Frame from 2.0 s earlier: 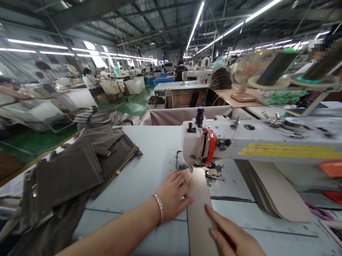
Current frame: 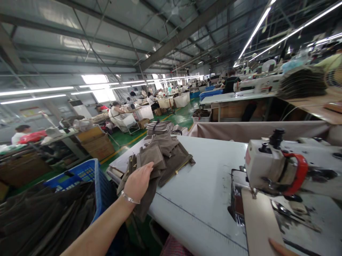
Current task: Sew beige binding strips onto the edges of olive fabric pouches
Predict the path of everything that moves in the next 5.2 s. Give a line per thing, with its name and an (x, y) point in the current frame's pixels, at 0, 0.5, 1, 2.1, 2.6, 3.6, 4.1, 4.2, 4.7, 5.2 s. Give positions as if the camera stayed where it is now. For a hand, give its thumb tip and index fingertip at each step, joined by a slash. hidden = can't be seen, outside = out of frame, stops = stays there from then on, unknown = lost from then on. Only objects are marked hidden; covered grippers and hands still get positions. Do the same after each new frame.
beige binding strip: (270, 248) outside (278, 255) (284, 245) (284, 245) (284, 245) (284, 245) (284, 245) outside outside
olive zippered pouch: (151, 159) (222, 233) (231, 242) outside outside outside outside outside (221, 249) (232, 246)
left hand: (152, 174)/(156, 166) (228, 211)/(232, 206) (239, 206)/(240, 207) (252, 248)/(260, 232) outside/(277, 254) (239, 208)/(244, 202) (224, 183)/(226, 179) (224, 183)/(226, 178) (241, 199)/(245, 200) (251, 202)/(250, 202)

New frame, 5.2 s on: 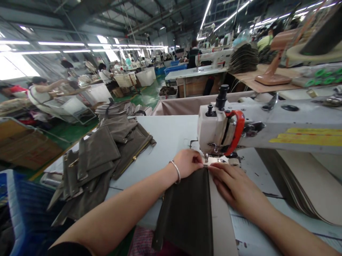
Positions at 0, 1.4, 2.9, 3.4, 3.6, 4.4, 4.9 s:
beige binding strip: (220, 210) (222, 204) (220, 202) (217, 192) (216, 190) (213, 172) (213, 165)
olive zippered pouch: (187, 210) (194, 205) (191, 192) (191, 187) (191, 183) (189, 165) (188, 154)
left hand: (203, 166)/(203, 166) (207, 177)/(209, 168) (211, 251)/(219, 245) (211, 242)/(212, 238) (210, 233)/(212, 230) (207, 205)/(210, 201) (207, 188)/(208, 185)
right hand: (218, 182)/(209, 170) (217, 181)/(209, 167) (232, 240)/(218, 225) (227, 234)/(216, 219) (225, 229)/(214, 211) (227, 215)/(213, 199) (223, 203)/(212, 187)

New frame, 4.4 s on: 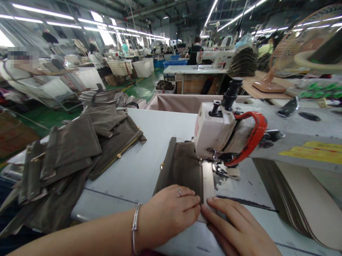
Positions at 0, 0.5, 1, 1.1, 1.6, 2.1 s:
beige binding strip: (208, 181) (208, 173) (207, 166) (208, 165) stops
olive zippered pouch: (181, 169) (180, 156) (181, 146) (181, 145) (181, 141) (180, 140)
left hand: (197, 218)/(201, 212) (198, 197)/(200, 192) (199, 182)/(202, 177) (199, 180)/(202, 175) (198, 175)/(202, 170) (196, 175)/(201, 169)
right hand: (218, 229)/(204, 210) (214, 215)/(204, 196) (208, 199)/(203, 177) (208, 196)/(202, 174) (205, 191)/(202, 169) (206, 191)/(202, 169)

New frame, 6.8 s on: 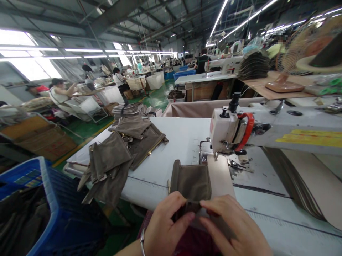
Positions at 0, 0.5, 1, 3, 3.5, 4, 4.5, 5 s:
olive zippered pouch: (191, 186) (195, 195) (196, 194) (191, 192) (190, 192) (191, 195) (191, 203) (195, 201)
beige binding strip: (221, 185) (221, 185) (221, 185) (224, 194) (223, 193) (224, 199) (225, 203) (228, 202)
left hand: (192, 213)/(186, 219) (202, 223)/(192, 228) (202, 225)/(194, 231) (203, 224)/(209, 219) (203, 224)/(209, 222) (214, 234)/(209, 215) (200, 167)/(199, 167) (205, 167)/(204, 166)
right hand: (207, 219)/(203, 209) (235, 197)/(234, 196) (215, 222)/(211, 212) (218, 238)/(212, 235) (219, 236)/(218, 242) unknown

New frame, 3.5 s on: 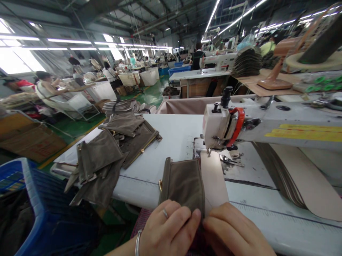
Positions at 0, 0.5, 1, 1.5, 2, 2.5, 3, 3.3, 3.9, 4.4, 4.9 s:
olive zippered pouch: (183, 188) (184, 191) (184, 199) (188, 197) (188, 194) (188, 195) (188, 192) (192, 191) (193, 190) stops
beige binding strip: (215, 188) (216, 193) (217, 197) (220, 197) (218, 195) (217, 192) (220, 195) (222, 195) (221, 194) stops
left hand: (194, 220)/(200, 217) (205, 229)/(201, 210) (193, 164)/(192, 164) (198, 163)/(197, 163) (197, 162)/(196, 160) (198, 163)/(196, 162) (201, 160)/(202, 160) (205, 158)/(206, 158) (206, 156)/(208, 156) stops

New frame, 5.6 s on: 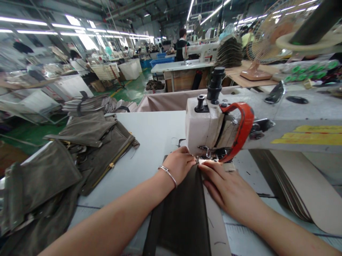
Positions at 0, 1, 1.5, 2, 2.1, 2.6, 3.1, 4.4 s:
olive zippered pouch: (179, 209) (180, 209) (178, 201) (180, 203) (180, 202) (180, 200) (179, 185) (176, 152)
beige binding strip: (214, 212) (215, 217) (212, 215) (213, 215) (213, 213) (211, 206) (210, 194) (205, 168)
left hand: (195, 161)/(196, 165) (194, 175)/(198, 169) outside/(207, 253) outside outside outside/(205, 255) (203, 243)/(206, 231) (199, 186)/(201, 181)
right hand: (207, 184)/(200, 167) (211, 184)/(200, 172) outside outside outside/(215, 249) unknown

